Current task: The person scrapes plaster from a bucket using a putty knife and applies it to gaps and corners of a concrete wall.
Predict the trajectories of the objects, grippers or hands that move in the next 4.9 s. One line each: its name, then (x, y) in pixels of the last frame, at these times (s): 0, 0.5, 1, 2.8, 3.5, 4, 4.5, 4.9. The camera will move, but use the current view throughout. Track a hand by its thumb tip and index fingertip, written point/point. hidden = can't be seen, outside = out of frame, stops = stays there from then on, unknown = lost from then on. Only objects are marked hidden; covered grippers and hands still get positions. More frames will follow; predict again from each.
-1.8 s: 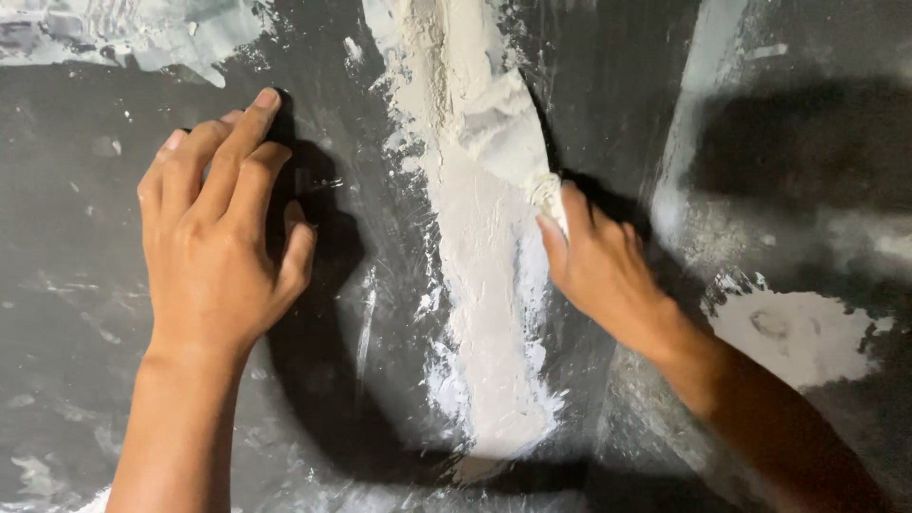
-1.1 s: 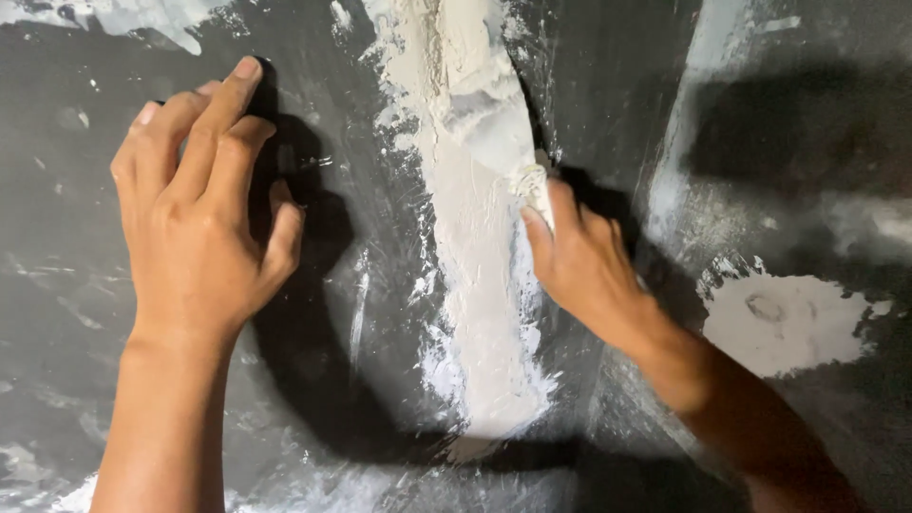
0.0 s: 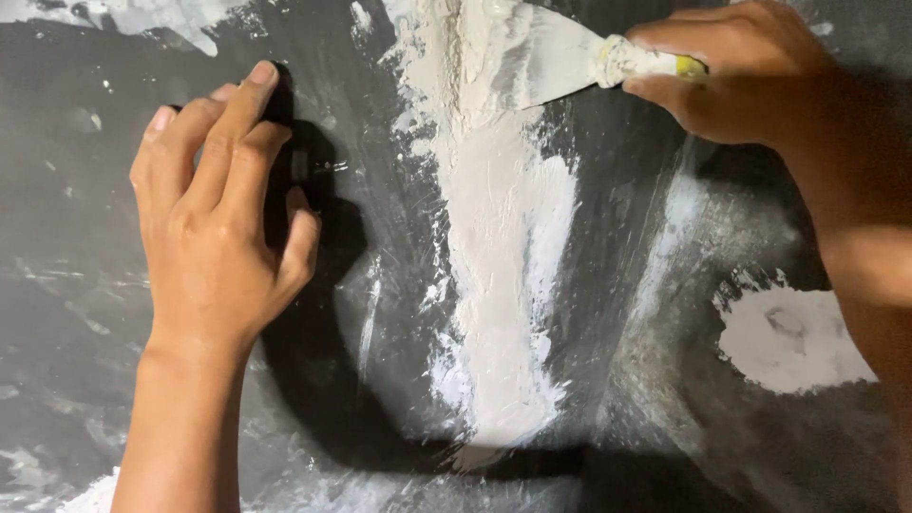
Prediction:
putty knife with yellow handle: (581, 60) (627, 90) (539, 196) (603, 43) (604, 76) (552, 89) (605, 56) (633, 64)
right hand: (639, 85)/(642, 38) (654, 151)/(660, 159) (557, 261)/(584, 254) (667, 68)/(683, 31) (647, 111)/(659, 70) (611, 113)/(615, 71) (645, 92)/(650, 59) (685, 97)/(693, 71)

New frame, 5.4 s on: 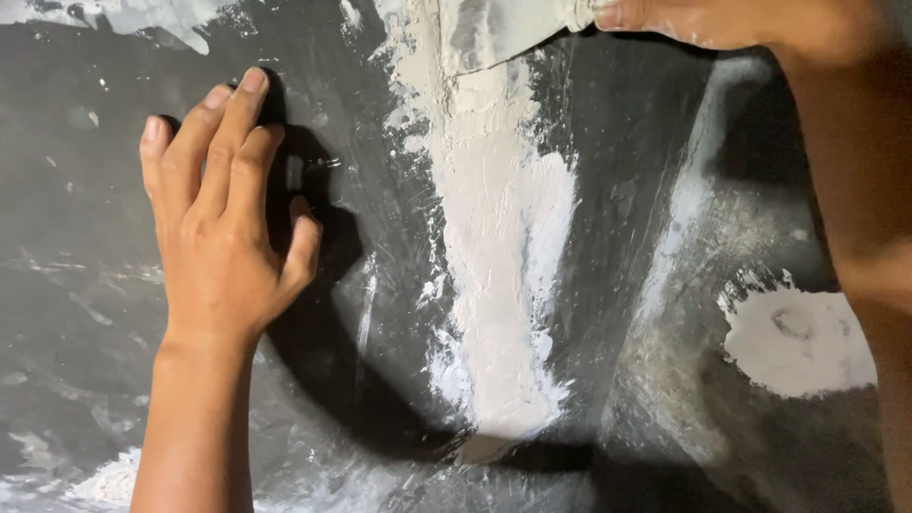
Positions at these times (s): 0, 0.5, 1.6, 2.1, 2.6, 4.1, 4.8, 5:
putty knife with yellow handle: (634, 43) (634, 23) (600, 20) hidden hidden (537, 130) (538, 147) (535, 199)
left hand: (299, 212)/(276, 143) (292, 227)/(274, 150) (290, 229)/(272, 149) (290, 225)/(272, 147) (305, 184)/(281, 139) (297, 176)/(274, 146) (293, 186)/(270, 150) (293, 187)/(270, 150)

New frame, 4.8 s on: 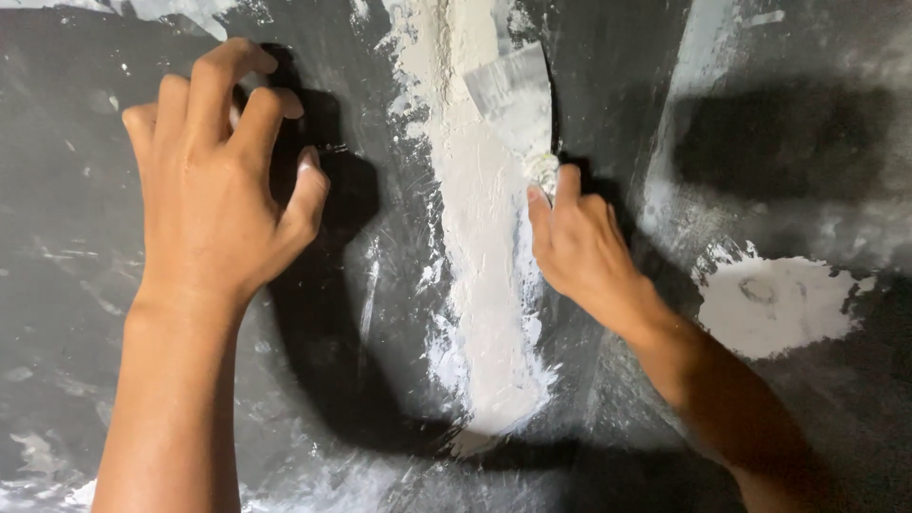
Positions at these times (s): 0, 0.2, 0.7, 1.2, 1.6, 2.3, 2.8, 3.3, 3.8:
putty knife with yellow handle: (526, 131) (523, 181) (508, 150) (537, 125) (529, 190) (501, 152) (504, 193) (541, 110) (523, 183)
left hand: (304, 167)/(284, 132) (304, 168)/(283, 132) (294, 176)/(284, 131) (305, 171)/(289, 133) (289, 180)/(281, 139) stops
right hand: (533, 195)/(558, 194) (530, 237)/(549, 237) (519, 213)/(540, 202) (546, 193)/(559, 193) (550, 235)/(561, 227) (487, 213)/(500, 218) (495, 247)/(497, 253) (553, 167)/(547, 196) (529, 228)/(525, 252)

